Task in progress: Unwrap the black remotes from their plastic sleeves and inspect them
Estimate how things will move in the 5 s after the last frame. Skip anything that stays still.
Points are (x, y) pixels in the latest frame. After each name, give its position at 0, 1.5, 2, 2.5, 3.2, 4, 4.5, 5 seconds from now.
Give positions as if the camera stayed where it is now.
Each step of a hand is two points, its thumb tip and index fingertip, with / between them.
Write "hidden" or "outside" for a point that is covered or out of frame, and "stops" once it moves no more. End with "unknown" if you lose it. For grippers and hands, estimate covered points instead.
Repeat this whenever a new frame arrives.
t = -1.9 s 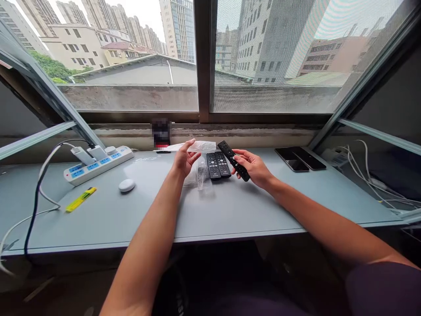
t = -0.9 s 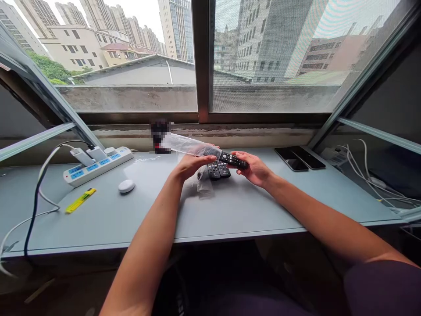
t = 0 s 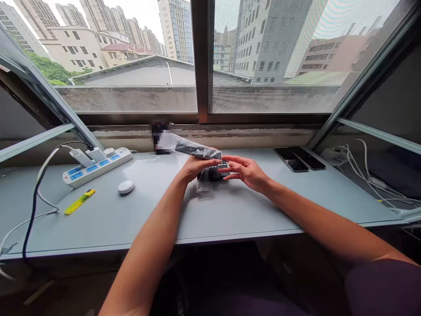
black remote control: (199, 151) (207, 152) (197, 149) (212, 159) (236, 166) (233, 161) stops
clear plastic sleeve: (192, 147) (207, 150) (201, 149) (214, 161) (236, 166) (240, 183) stops
clear plastic sleeve: hidden hidden hidden hidden (189, 173) (190, 169) (188, 150) (202, 142)
left hand: (222, 161)/(220, 156) (208, 146)/(206, 143) (199, 140)/(195, 142) (215, 149)/(214, 148) (190, 145)/(191, 147) (191, 158)/(185, 160) (182, 136)/(179, 141) (197, 139)/(193, 143)
right hand: (230, 163)/(223, 158) (236, 155)/(232, 155) (236, 155)/(234, 157) (226, 173)/(227, 183) (233, 168)/(238, 175) (238, 156)/(247, 169) (230, 164)/(228, 160) (226, 174)/(221, 151)

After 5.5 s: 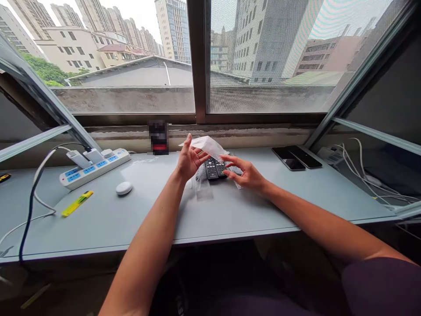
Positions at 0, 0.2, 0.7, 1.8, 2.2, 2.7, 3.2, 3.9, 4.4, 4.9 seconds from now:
black remote control: (220, 169) (220, 169) (220, 169) (220, 169) (220, 169) (220, 163) (224, 157) (239, 152) (241, 152) (242, 150)
clear plastic sleeve: (205, 146) (201, 148) (201, 148) (201, 155) (200, 151) (191, 145) stops
left hand: (198, 136)/(203, 142) (211, 148)/(209, 149) (212, 150)/(213, 153) (180, 143)/(188, 143) (209, 150)/(210, 149) (194, 142)/(192, 141) stops
right hand: (224, 174)/(218, 156) (225, 171)/(219, 158) (225, 173)/(217, 161) (226, 174)/(217, 161) (226, 173)/(220, 155) (223, 180)/(217, 170) (236, 152)/(230, 155) (237, 154)/(235, 153) (242, 145)/(239, 150) (245, 144)/(241, 149)

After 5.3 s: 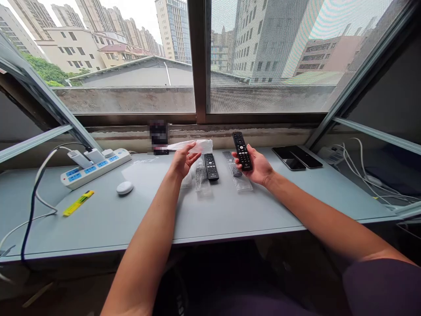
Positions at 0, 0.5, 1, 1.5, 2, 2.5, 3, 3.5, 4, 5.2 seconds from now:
black remote control: (242, 151) (241, 153) (242, 154) (237, 153) (241, 153) (234, 156) (239, 154) (231, 153) (237, 155) (231, 154)
right hand: (245, 145)/(240, 149) (245, 147)/(239, 149) (242, 148)/(239, 148) (240, 148)/(234, 150) (233, 159)/(239, 148) (235, 153)/(232, 153) (235, 158)/(238, 153) (232, 160)/(231, 155) (237, 151)/(235, 154) (237, 151)/(231, 156)

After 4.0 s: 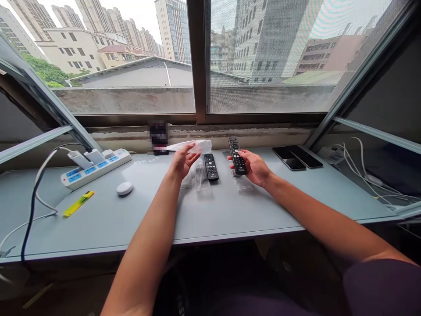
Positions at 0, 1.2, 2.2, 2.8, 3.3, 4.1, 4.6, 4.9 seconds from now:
black remote control: (237, 155) (230, 154) (231, 164) (232, 164) (230, 167) (216, 156) (217, 157) (209, 152)
clear plastic sleeve: (191, 146) (191, 146) (189, 141) (188, 145) (200, 152) (191, 144) (193, 152) (185, 151)
left hand: (195, 143)/(193, 143) (195, 143)/(192, 143) (210, 153)/(205, 137) (212, 156)/(212, 145) (213, 160)/(216, 148) (225, 165)/(224, 152) (219, 164)/(220, 150) (216, 157)/(215, 146)
right hand: (237, 151)/(235, 154) (237, 151)/(231, 156) (231, 158)/(229, 164) (231, 158)/(229, 163) (230, 161)/(226, 165) (229, 159)/(230, 157) (231, 156)/(231, 155) (234, 153)/(233, 153)

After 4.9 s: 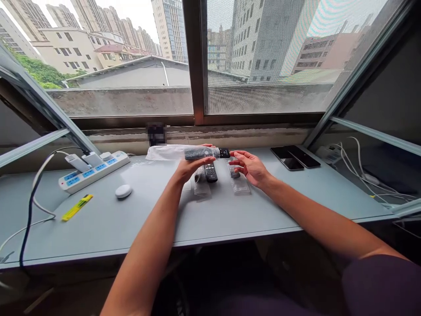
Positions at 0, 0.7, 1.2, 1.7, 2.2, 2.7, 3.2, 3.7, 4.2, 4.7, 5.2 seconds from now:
black remote control: (207, 154) (205, 158) (198, 158) (196, 158) (207, 170) (221, 162) (227, 168) (223, 170) (222, 175) stops
clear plastic sleeve: (183, 153) (204, 158) (201, 158) (202, 159) (212, 173) (222, 163) (230, 172) (227, 176) (226, 182) stops
clear plastic sleeve: hidden hidden hidden hidden hidden hidden (189, 178) (186, 173) (193, 149) (206, 149) (204, 149)
left hand: (214, 159)/(213, 147) (218, 163)/(215, 145) (218, 164)/(215, 147) (215, 164)/(215, 149) (220, 181)/(225, 168) (213, 154)/(211, 153) (194, 158)/(195, 157) (186, 163)/(186, 162) (185, 141)/(182, 143) (196, 141)/(192, 147) (196, 139)/(199, 144)
right hand: (232, 154)/(231, 154) (233, 155)/(228, 154) (232, 159)/(226, 157) (236, 153)/(233, 152) (227, 170)/(226, 177) (231, 161)/(230, 163) (231, 163)/(232, 166) (228, 166)/(232, 171) (226, 168)/(225, 159) (225, 170)/(225, 150) (229, 165)/(223, 159)

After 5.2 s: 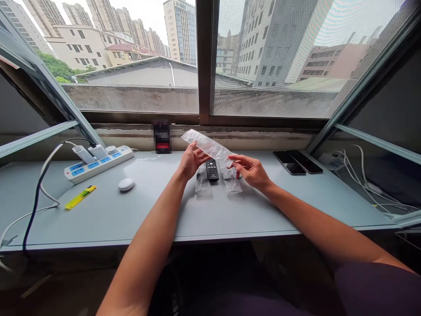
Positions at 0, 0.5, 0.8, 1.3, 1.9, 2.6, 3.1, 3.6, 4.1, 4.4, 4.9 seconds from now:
black remote control: (212, 169) (212, 169) (212, 169) (212, 169) (212, 169) (212, 169) (211, 159) (215, 156) (231, 146) (247, 152) (249, 151)
clear plastic sleeve: (208, 147) (202, 148) (201, 148) (203, 149) (207, 157) (201, 151) (190, 147) (186, 150) (189, 150) (191, 150) (193, 151)
left hand: (201, 138)/(203, 143) (213, 150)/(214, 149) (214, 149)/(215, 150) (223, 158)/(226, 155) (186, 147)/(191, 147) (210, 150)/(211, 149) (195, 141)/(195, 142) (189, 141)/(191, 144) (192, 141)/(193, 144) (196, 142)/(195, 145) (199, 144)/(199, 145)
right hand: (232, 164)/(226, 159) (234, 161)/(229, 155) (232, 165)/(225, 158) (228, 172)/(221, 160) (226, 177)/(220, 158) (229, 170)/(221, 157) (214, 188)/(205, 179) (216, 175)/(209, 171) (238, 154)/(236, 150) (238, 154)/(239, 157) (245, 147)/(240, 152)

